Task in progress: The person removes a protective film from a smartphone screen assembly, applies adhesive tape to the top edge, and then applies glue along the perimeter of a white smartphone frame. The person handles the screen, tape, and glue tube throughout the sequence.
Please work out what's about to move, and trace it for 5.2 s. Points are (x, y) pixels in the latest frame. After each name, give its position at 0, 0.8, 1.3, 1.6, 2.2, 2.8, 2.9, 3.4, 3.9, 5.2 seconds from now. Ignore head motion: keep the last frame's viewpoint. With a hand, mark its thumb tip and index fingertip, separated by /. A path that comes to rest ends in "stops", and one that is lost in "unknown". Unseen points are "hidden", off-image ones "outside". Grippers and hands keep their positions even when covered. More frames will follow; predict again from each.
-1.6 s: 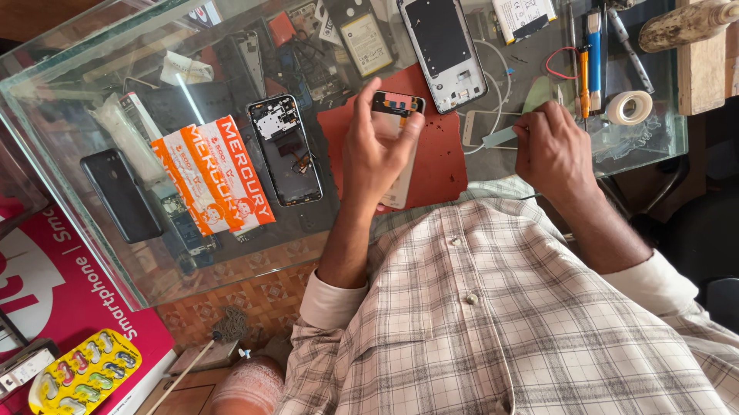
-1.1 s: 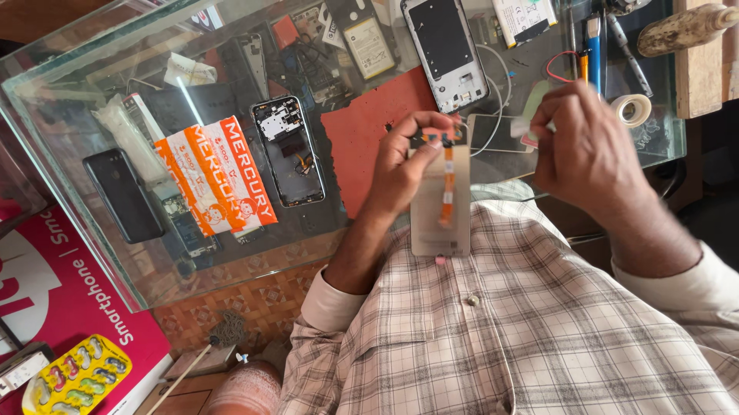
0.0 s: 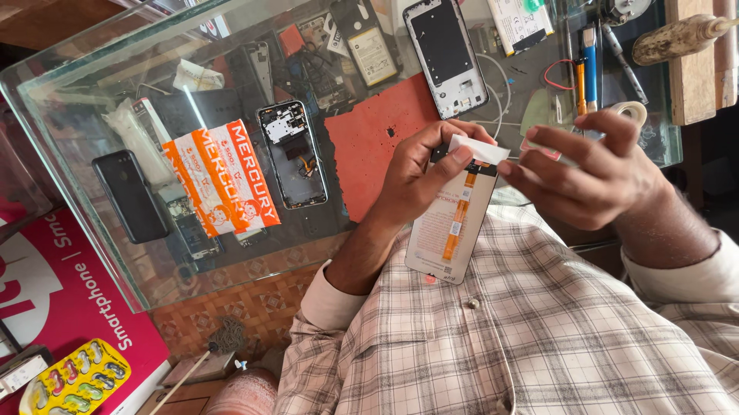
smartphone screen assembly with orange flex cable: (451, 217) (470, 222) stops
strip of white adhesive tape: (479, 150) (489, 170) (487, 156) (484, 158) (485, 163) (480, 161) (479, 161) (481, 161) (483, 164) (472, 172)
left hand: (464, 153)/(477, 151) (483, 187)/(478, 166) (452, 175)/(470, 152) (454, 165)/(459, 158) (450, 165)/(453, 163) (444, 164)/(452, 161) (443, 163)/(452, 159) (457, 170)/(456, 161) (456, 170)/(456, 165) (446, 171)/(451, 164)
right hand: (510, 178)/(503, 171) (510, 158)/(519, 163) (509, 150)/(526, 157) (506, 157)/(524, 166) (512, 163)/(520, 173) (504, 162)/(516, 166) (502, 162)/(515, 163) (503, 161)/(518, 165) (536, 165)/(522, 145) (492, 183)/(490, 170)

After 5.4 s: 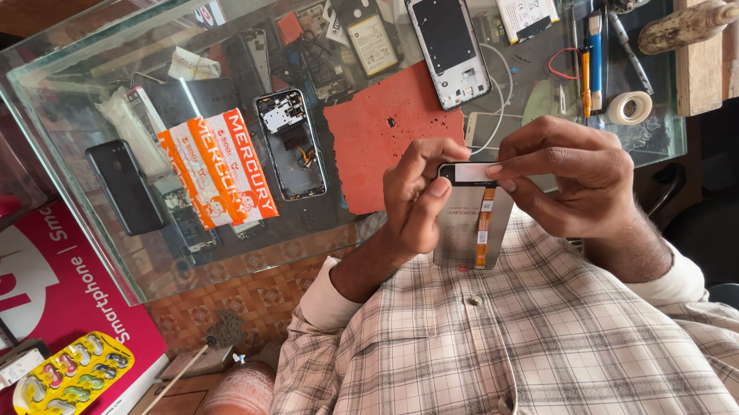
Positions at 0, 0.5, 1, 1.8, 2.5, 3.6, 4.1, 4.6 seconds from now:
smartphone screen assembly with orange flex cable: (473, 217) (472, 223) (482, 218) (492, 219) stops
strip of white adhesive tape: (475, 172) (496, 176) (490, 173) (499, 162) (516, 152) (513, 162) (509, 162) (507, 158)
left hand: (446, 169)/(459, 152) (481, 176)/(479, 176) (456, 168)/(486, 153) (464, 168)/(497, 153) (475, 171)/(501, 157) (490, 169)/(486, 164) (481, 165)/(481, 164) (480, 161)/(481, 158)
right hand: (497, 177)/(497, 171) (498, 183)/(497, 185) (500, 167)/(514, 156) (519, 151)/(527, 156) (536, 135)/(544, 146) (551, 165)/(546, 161) (536, 164)/(539, 157) (536, 165)/(546, 176)

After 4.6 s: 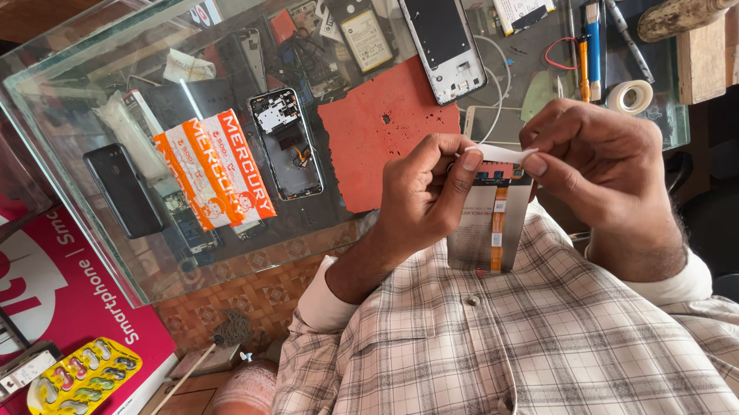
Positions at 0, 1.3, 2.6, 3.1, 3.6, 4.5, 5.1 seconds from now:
left hand: (473, 157)/(475, 154) (471, 158)/(469, 157) (467, 164)/(464, 158) (493, 174)/(489, 165) (491, 174)/(487, 166) (491, 175)/(490, 168) (495, 177)/(493, 161)
right hand: (530, 160)/(540, 171) (529, 157)/(536, 158) (530, 163)/(533, 159) (539, 166)/(533, 166) (537, 163)/(537, 160) stops

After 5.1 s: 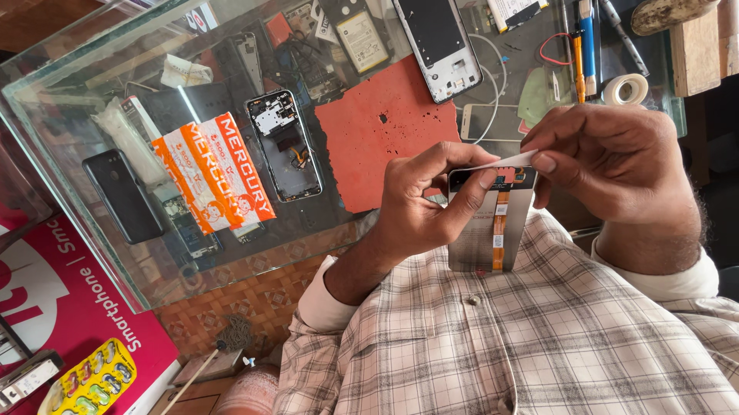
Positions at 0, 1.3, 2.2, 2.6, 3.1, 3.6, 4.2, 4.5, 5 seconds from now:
strip of white adhesive tape: (507, 160) (504, 169) (489, 159) (490, 155) (493, 163) (494, 163) (499, 162) (503, 161) (510, 161)
left hand: (491, 177)/(489, 161) (495, 184)/(489, 168) (457, 169)/(460, 163) (459, 177)/(465, 153) (493, 173)/(493, 162) (494, 177)/(498, 160) (468, 171)/(464, 162) (470, 170)/(467, 162) (472, 171)/(472, 161)
right hand: (540, 161)/(534, 154) (539, 171)/(539, 155) (526, 163)/(528, 156) (529, 162)/(529, 157) (562, 152)/(539, 144) (532, 161)/(533, 151) (535, 158)/(537, 151) (536, 159)/(538, 150) (542, 163)/(542, 153)

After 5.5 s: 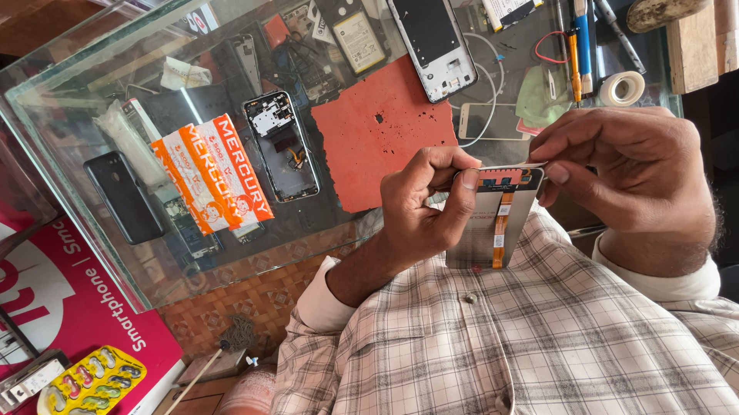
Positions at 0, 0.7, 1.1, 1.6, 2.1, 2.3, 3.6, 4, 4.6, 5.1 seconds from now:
smartphone screen assembly with orange flex cable: (492, 218) (492, 220) (492, 222) (491, 228) (490, 230) (490, 230) (491, 207) (507, 220) (502, 217) (488, 197)
strip of white adhesive tape: (510, 166) (507, 170) (509, 172) (516, 182) (521, 189) (521, 189) (497, 198) hidden hidden hidden
left hand: (472, 174)/(470, 164) (473, 177)/(473, 165) (476, 178)/(475, 166) (505, 195)/(506, 179) (496, 198)/(505, 185) (495, 199)/(504, 186) (502, 206)/(495, 190) (501, 224)/(509, 203) (494, 223)/(496, 209) (473, 199)/(492, 173)
right hand: (553, 167)/(545, 152) (531, 174)/(536, 160) (542, 170)/(543, 163) (538, 180)/(542, 166) (540, 197)/(547, 178) (542, 195)/(548, 178) (553, 207)/(570, 172) (511, 241)/(524, 199) (545, 209)/(519, 198) (511, 197)/(512, 178)

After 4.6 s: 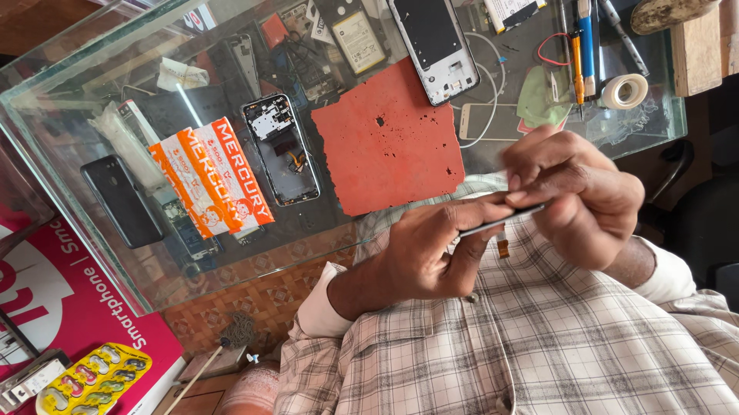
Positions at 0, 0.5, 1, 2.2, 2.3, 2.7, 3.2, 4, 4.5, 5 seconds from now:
smartphone screen assembly with orange flex cable: (502, 220) (488, 199) (486, 199) (478, 197) (478, 197) (478, 199) (486, 194) (480, 138) (434, 127) (402, 137)
left hand: (494, 226)/(496, 212) (472, 200)/(491, 175) (486, 210)/(492, 177) (466, 195)/(479, 167) (468, 196)/(480, 167) (463, 196)/(479, 167) (466, 199)/(480, 174) (459, 188)/(452, 162) (361, 139)/(362, 116) (395, 142)/(380, 115)
right hand: (546, 213)/(520, 202) (511, 200)/(512, 181) (472, 234)/(508, 183) (490, 185)/(493, 193) (493, 189)/(496, 195) (485, 198)/(491, 203) (527, 189)/(526, 182) (543, 103)/(538, 109) (492, 162)/(501, 120) (464, 185)/(467, 158)

